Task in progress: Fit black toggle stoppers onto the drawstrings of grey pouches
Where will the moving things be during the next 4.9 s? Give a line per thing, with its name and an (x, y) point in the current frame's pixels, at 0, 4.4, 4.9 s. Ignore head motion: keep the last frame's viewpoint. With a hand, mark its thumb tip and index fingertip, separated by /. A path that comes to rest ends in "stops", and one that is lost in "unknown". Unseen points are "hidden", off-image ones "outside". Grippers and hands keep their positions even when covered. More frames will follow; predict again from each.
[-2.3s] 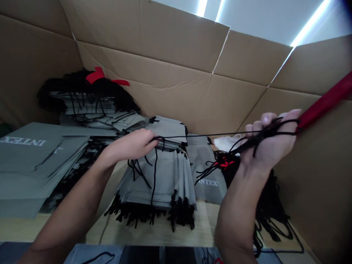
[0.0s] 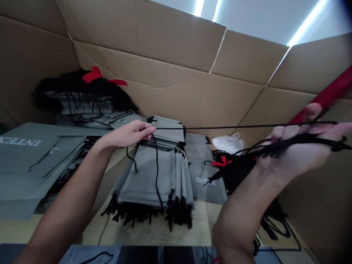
bunch of black drawstring cords: (269, 147) hidden (103, 177)
grey INTEX pouch: (208, 181) (224, 183) (220, 190)
right hand: (351, 120)/(308, 128) (205, 163)/(206, 159) (200, 171)/(200, 167)

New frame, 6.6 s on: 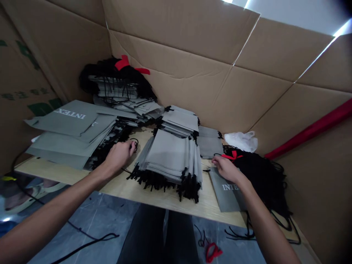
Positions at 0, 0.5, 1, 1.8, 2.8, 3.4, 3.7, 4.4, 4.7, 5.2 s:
bunch of black drawstring cords: (130, 145) (151, 107) (163, 101) (174, 109) (178, 112) (179, 117) (172, 114) (181, 116) (180, 116) (169, 116)
grey INTEX pouch: (229, 189) (216, 168) stops
left hand: (139, 146)/(134, 147) (146, 79)/(143, 97) (148, 67)/(152, 87) (168, 83)/(166, 97) (181, 84)/(173, 102) (188, 94)/(177, 110) (180, 89)/(172, 104) (186, 93)/(177, 111) (188, 96)/(180, 110) (170, 99)/(166, 110)
right hand: (209, 164)/(211, 163) (203, 134)/(201, 136) (160, 130)/(163, 132) (261, 95)/(250, 104) (192, 121)/(198, 123) (281, 100)/(274, 104) unknown

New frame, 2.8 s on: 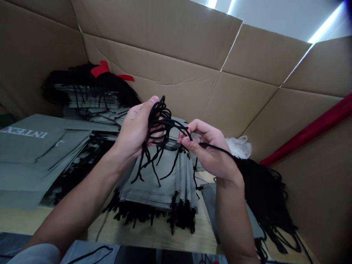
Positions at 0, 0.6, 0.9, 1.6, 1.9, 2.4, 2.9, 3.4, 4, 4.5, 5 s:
bunch of black drawstring cords: (160, 128) (164, 132) (155, 130) (165, 132) (163, 132) (152, 130) (153, 129) (179, 141) (169, 141) (159, 137) (172, 143)
left hand: (162, 94)/(153, 117) (171, 106)/(160, 125) (162, 100)/(153, 118) (169, 105)/(160, 126) (172, 107)/(165, 124) (154, 110)/(151, 122) (154, 108)/(153, 121) (178, 119)/(171, 135) (172, 115)/(167, 129) (166, 109)/(162, 123) (171, 106)/(167, 124)
right hand: (177, 143)/(186, 141) (278, 109)/(271, 114) unknown

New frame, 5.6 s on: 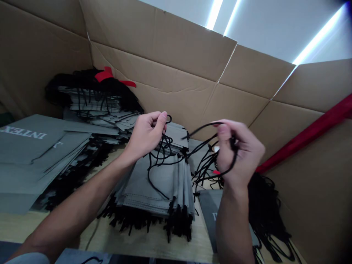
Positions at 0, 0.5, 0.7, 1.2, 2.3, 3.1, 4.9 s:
bunch of black drawstring cords: (212, 150) (202, 154) (178, 150) (252, 151) (261, 159) (212, 156) (119, 122)
left hand: (169, 113)/(164, 130) (172, 113)/(167, 131) (172, 113)/(168, 131) (166, 108)/(162, 124) (170, 107)/(161, 127) (173, 110)/(171, 127) (105, 119)/(103, 120)
right hand: (221, 124)/(214, 125) (199, 143)/(205, 145) (167, 147)/(172, 141) (340, 135)/(305, 141) (287, 136)/(287, 148) (212, 128)/(209, 140) (117, 115)/(116, 118)

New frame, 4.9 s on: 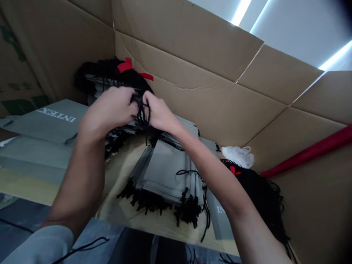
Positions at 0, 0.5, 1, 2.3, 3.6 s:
bunch of black drawstring cords: (141, 114) (134, 146) (133, 151) stops
single black drawstring cord: (200, 180) (200, 180) (200, 180) (206, 179) (194, 145)
left hand: (132, 110)/(132, 111) (131, 122)/(134, 116) (114, 149)/(111, 141) (120, 174)/(118, 173) (122, 191)/(123, 183)
right hand: (142, 106)/(140, 109) (126, 141)/(128, 137) (189, 151)/(188, 151) (206, 178)/(210, 178) (207, 111)/(201, 117)

